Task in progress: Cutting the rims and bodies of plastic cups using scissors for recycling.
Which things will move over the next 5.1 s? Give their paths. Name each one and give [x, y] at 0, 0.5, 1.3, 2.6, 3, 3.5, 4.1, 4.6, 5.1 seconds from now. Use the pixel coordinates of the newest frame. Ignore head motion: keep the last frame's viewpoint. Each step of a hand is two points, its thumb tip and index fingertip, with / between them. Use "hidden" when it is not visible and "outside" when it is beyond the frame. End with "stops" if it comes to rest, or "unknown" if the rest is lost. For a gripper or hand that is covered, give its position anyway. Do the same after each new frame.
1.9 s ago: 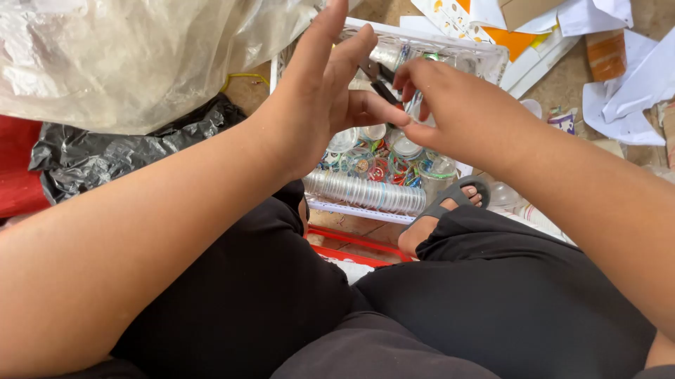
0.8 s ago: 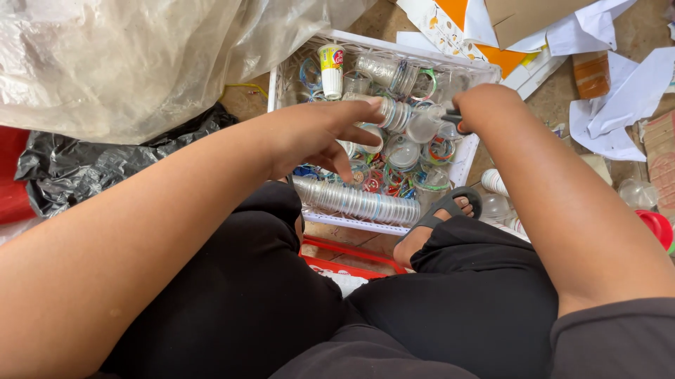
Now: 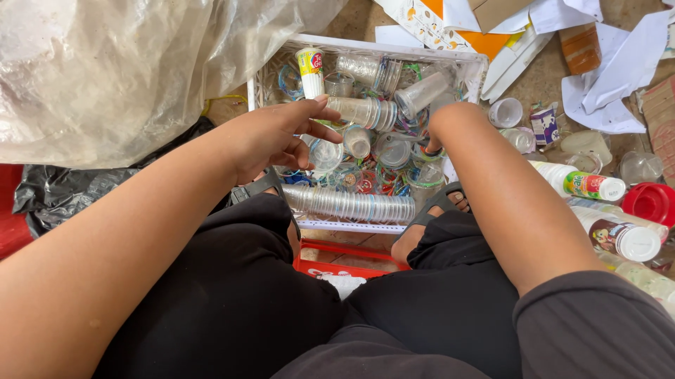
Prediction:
black-handled scissors: [420, 141] [409, 134] [410, 146] [444, 168] [452, 172] [446, 186] [483, 191] [490, 197] [479, 227]
short stack of clear plastic cups: [364, 113] [364, 113] [353, 108] [372, 141] [388, 154] [384, 199] [388, 210] [429, 269] [438, 240]
left hand: [322, 99]/[339, 118] [322, 99]/[339, 115] [315, 96]/[330, 110] [329, 160]/[332, 79] [322, 149]/[304, 61] [347, 202]/[380, 116] [407, 174]/[399, 57] [427, 181]/[393, 61] [426, 165]/[398, 55]
right hand: [428, 153]/[445, 133] [402, 149]/[421, 135] [420, 163]/[421, 145] [477, 188]/[453, 173] [490, 190]/[469, 181] [499, 206]/[455, 183] [488, 260]/[502, 217] [460, 272]/[501, 223] [476, 310]/[482, 264]

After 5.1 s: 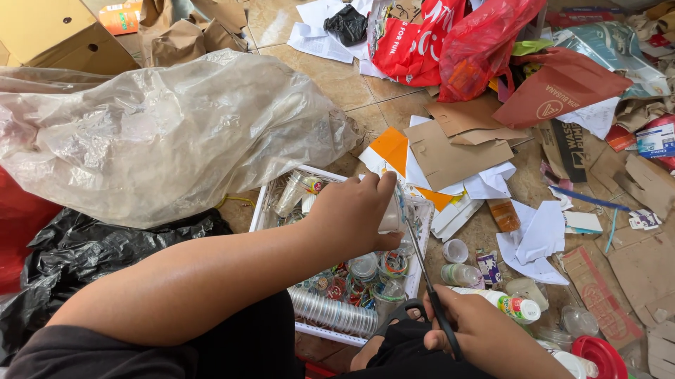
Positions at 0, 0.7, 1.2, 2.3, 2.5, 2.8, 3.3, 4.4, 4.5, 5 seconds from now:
black-handled scissors: [429, 286] [433, 288] [433, 288] [430, 292] [429, 291] [429, 293] [430, 299] [422, 290] [420, 289] [399, 281]
short stack of clear plastic cups: [392, 213] [395, 214] [397, 212] [393, 209] [394, 209] [398, 216] [375, 251] [391, 265] [390, 263] [326, 235]
left hand: [396, 240]/[384, 177] [397, 241]/[384, 178] [396, 235]/[385, 184] [393, 231]/[381, 180] [393, 233]/[382, 179] [382, 230]/[391, 179] [367, 234]/[385, 207] [384, 270]/[409, 230] [382, 268]/[401, 224] [372, 245]/[377, 216]
right hand: [426, 338]/[435, 325] [432, 334]/[439, 332] [432, 343]/[437, 333] [433, 341]/[432, 332] [423, 340]/[429, 334] [429, 334]/[434, 338] [459, 331]/[451, 346] [447, 329]/[436, 323] [423, 327]/[430, 322] [394, 312]/[419, 304]

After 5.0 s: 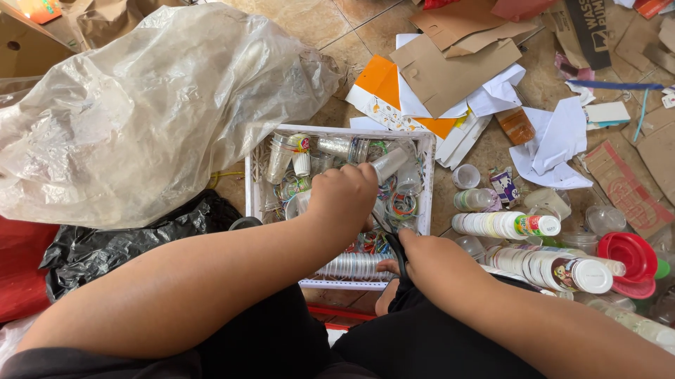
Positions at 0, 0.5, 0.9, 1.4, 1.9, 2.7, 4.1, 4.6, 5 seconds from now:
black-handled scissors: [390, 236] [386, 240] [408, 247] [400, 262] [387, 241] [399, 206] [453, 202] [440, 211] [422, 205]
short stack of clear plastic cups: [304, 206] [304, 209] [398, 225] [381, 227] [379, 220] [396, 145] hidden hidden hidden
left hand: [356, 205]/[352, 176] [351, 237]/[345, 193] [384, 228]/[409, 189] [358, 240]/[387, 197] [360, 240]/[370, 190] [376, 192]/[344, 139] [334, 198]/[345, 160] [285, 205]/[266, 169] [329, 203]/[315, 189]
right hand: [389, 268]/[414, 254] [385, 269]/[407, 254] [427, 253]/[427, 277] [400, 304]/[425, 297] [401, 253]/[412, 245] [385, 235]/[399, 246] [453, 246]/[445, 227] [426, 243]/[438, 230] [415, 241]/[424, 233]

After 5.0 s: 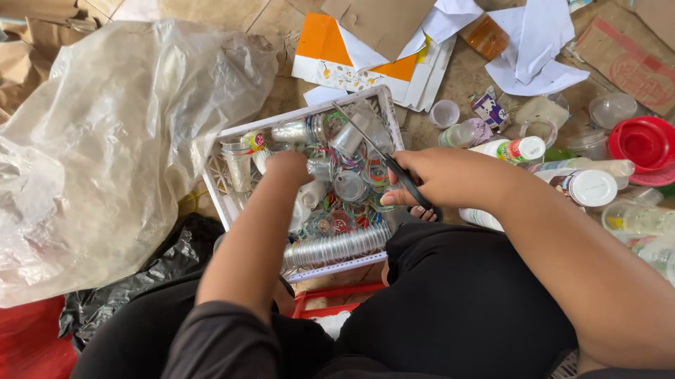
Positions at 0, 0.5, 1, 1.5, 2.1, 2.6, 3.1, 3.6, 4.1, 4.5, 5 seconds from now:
black-handled scissors: [388, 161] [389, 168] [405, 159] [395, 162] [356, 125] [358, 146] [360, 165] [362, 183] [374, 155] [351, 153] [348, 148]
clear plastic cup: [319, 168] [309, 162] [325, 162] [323, 153] hidden hidden hidden [329, 153] [322, 150] [315, 172] [303, 169]
left hand: [315, 178]/[298, 168] [325, 188]/[322, 184] [321, 191]/[327, 180] [315, 172]/[320, 145] [335, 124]/[349, 89] unknown
right hand: [389, 206]/[402, 190] [388, 201]/[402, 189] [398, 200]/[410, 187] [388, 199]/[406, 180] [358, 170]/[376, 149] [322, 124]/[323, 117] [350, 178]/[362, 155] [366, 203]/[375, 172] [383, 179]/[392, 149] [372, 161]/[362, 134] [385, 164]/[377, 140]

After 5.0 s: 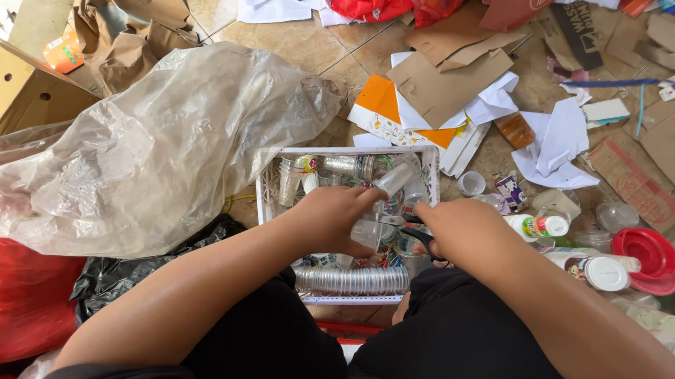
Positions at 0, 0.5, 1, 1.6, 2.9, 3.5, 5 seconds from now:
black-handled scissors: [403, 222] [445, 206] [468, 166] [465, 170] [468, 167] [458, 175] [419, 183]
clear plastic cup: [366, 231] [365, 196] [392, 227] [394, 231] [392, 220] [391, 216] [378, 229]
left hand: [371, 258]/[381, 196] [372, 231]/[372, 163] [397, 262]/[411, 191] [393, 273]/[400, 196] [399, 258]/[414, 180] [398, 262]/[408, 175] [381, 273]/[397, 196]
right hand: [434, 245]/[430, 222] [443, 247]/[463, 235] [423, 203]/[431, 180] [419, 205]/[432, 189] [421, 210]/[430, 189] [423, 222]/[426, 215] [409, 215]/[408, 213]

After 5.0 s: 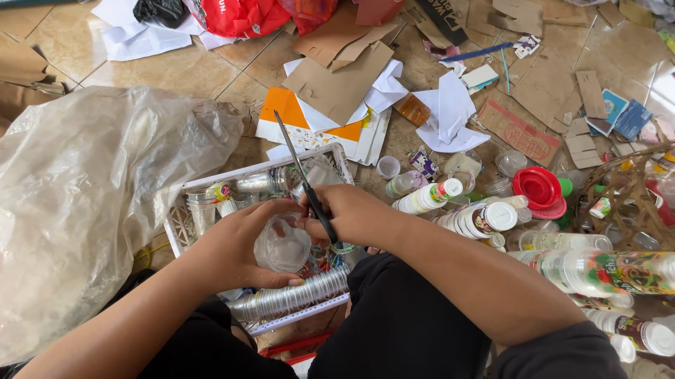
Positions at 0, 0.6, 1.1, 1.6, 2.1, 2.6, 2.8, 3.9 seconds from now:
black-handled scissors: [308, 189] [310, 191] [308, 189] [324, 178] [331, 215] [309, 229] [307, 233] [307, 236]
clear plastic cup: [283, 245] [283, 246] [282, 239] [279, 231] [264, 226] [254, 222] [260, 223] [252, 229]
left hand: [295, 288]/[295, 207] [298, 285]/[299, 213] [297, 276]/[293, 200] [294, 269]/[285, 199] [285, 262]/[270, 189] [266, 268]/[243, 187] [266, 270]/[256, 187] [257, 276]/[262, 200]
right hand: [306, 224]/[308, 221] [309, 222]/[310, 221] [304, 216]/[306, 214] [308, 224]/[314, 203] [340, 281]/[332, 235] [331, 291]/[323, 264] [334, 298]/[320, 271] [341, 305]/[331, 271]

